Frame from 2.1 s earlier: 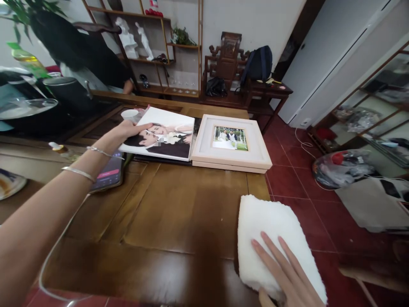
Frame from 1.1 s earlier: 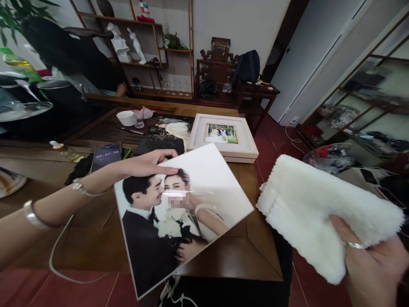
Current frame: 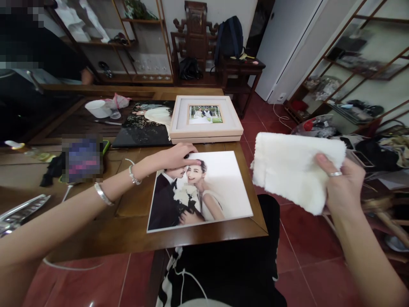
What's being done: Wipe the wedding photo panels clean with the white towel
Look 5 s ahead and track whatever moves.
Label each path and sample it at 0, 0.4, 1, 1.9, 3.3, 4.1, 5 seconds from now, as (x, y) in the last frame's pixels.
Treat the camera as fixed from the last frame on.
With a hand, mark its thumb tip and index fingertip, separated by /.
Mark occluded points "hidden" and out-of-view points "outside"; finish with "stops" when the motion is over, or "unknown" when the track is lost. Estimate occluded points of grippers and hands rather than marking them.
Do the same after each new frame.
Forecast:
white wedding portrait panel: (199, 189) (196, 186) (196, 178) (201, 180) stops
white fluffy towel: (295, 169) (239, 179) (238, 171) (237, 155) (231, 180) (225, 159) (221, 161)
left hand: (202, 162)/(198, 156) (180, 161)/(178, 148) (172, 158)/(167, 147) (181, 180)/(178, 157) stops
right hand: (314, 156)/(315, 157) (237, 202)/(232, 208) (225, 190)/(226, 191) (234, 172)/(231, 168) (235, 205)/(221, 204) (228, 174)/(215, 172) (214, 176)/(207, 173)

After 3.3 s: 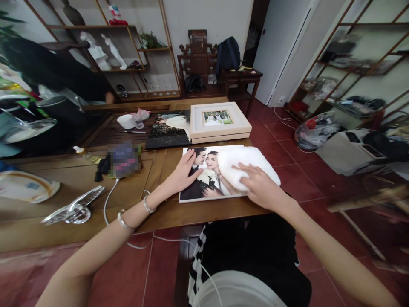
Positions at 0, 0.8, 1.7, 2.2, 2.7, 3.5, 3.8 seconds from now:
white fluffy towel: (247, 168) (239, 152) (237, 153) (246, 193) (232, 155) (229, 159) (230, 154)
right hand: (253, 189)/(240, 189) (243, 165)/(232, 164) (231, 167)/(224, 165) (253, 220)/(241, 223) (224, 170)/(218, 166) (226, 177)/(217, 172) (221, 166)/(214, 160)

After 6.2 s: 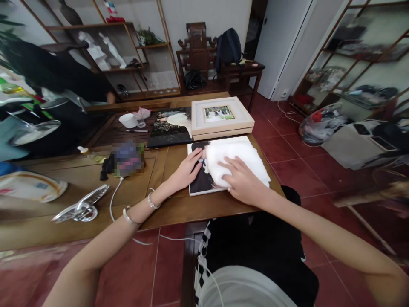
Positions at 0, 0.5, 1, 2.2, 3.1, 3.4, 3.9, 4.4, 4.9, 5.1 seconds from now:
white fluffy towel: (236, 165) (231, 160) (227, 155) (222, 178) (208, 141) (209, 143) (251, 147) (258, 174) (247, 151) (254, 168)
left hand: (203, 163)/(206, 152) (203, 163)/(206, 151) (203, 163)/(205, 152) (197, 157)/(202, 145) (211, 173)/(210, 157) (210, 172)/(211, 157) (206, 166)/(207, 152) stops
right hand: (229, 185)/(222, 181) (225, 179)/(216, 175) (225, 171)/(221, 171) (226, 203)/(215, 206) (193, 142)/(196, 142) (201, 146)/(203, 148) (250, 158)/(250, 159) (263, 195)/(258, 202) (251, 168)/(242, 169) (262, 191)/(252, 194)

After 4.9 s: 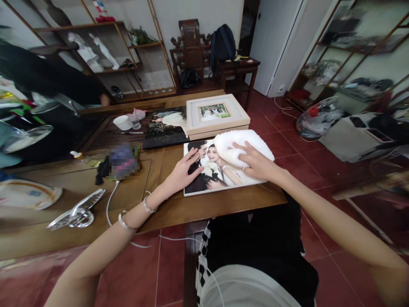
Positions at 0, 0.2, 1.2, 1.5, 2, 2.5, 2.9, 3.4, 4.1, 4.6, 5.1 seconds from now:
white fluffy towel: (243, 149) (251, 165) (242, 143) (251, 163) (243, 154) (247, 163) (248, 184) (238, 144) (242, 167) (240, 152) (237, 171)
right hand: (248, 166)/(239, 167) (259, 188)/(249, 192) (245, 157)/(236, 157) (258, 184)/(246, 186) (248, 170)/(238, 172) (253, 184)/(239, 186) (257, 209)/(241, 212) (239, 160)/(228, 160) (243, 187)/(231, 187) (241, 170)/(232, 171) (241, 193)/(226, 193)

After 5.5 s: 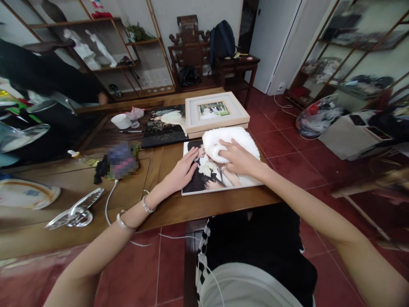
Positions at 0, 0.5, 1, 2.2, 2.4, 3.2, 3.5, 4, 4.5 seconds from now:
white fluffy towel: (229, 145) (237, 183) (223, 148) (224, 153) (233, 179) (216, 168) (231, 182) (219, 141) (229, 140)
left hand: (198, 163)/(202, 151) (198, 163)/(202, 151) (199, 163)/(202, 152) (199, 163)/(202, 152) (198, 163)/(202, 151) (193, 156)/(195, 141) (199, 160)/(199, 145) (206, 167)/(208, 156) (206, 169)/(208, 153)
right hand: (229, 162)/(218, 160) (240, 208)/(227, 209) (220, 163)/(208, 160) (222, 169)/(211, 167) (229, 202)/(217, 201) (218, 190)/(207, 192) (245, 207)/(227, 210) (214, 153)/(210, 154) (230, 149)/(224, 150)

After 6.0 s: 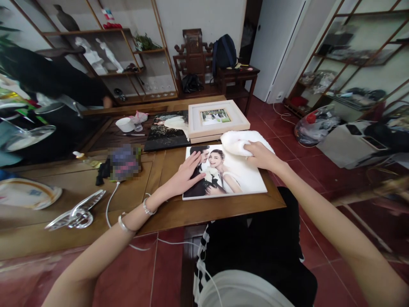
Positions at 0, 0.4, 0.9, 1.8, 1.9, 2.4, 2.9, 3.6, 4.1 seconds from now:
white fluffy towel: (247, 143) (257, 175) (248, 163) (247, 176) (243, 169) (239, 157) (240, 175) (237, 169) (238, 166)
right hand: (250, 157)/(243, 156) (262, 200)/(249, 202) (249, 181)/(238, 180) (259, 205)/(248, 209) (250, 190)/(241, 193) (234, 175)/(228, 175) (250, 200)/(241, 203) (241, 192)/(231, 193) (237, 185)/(231, 186)

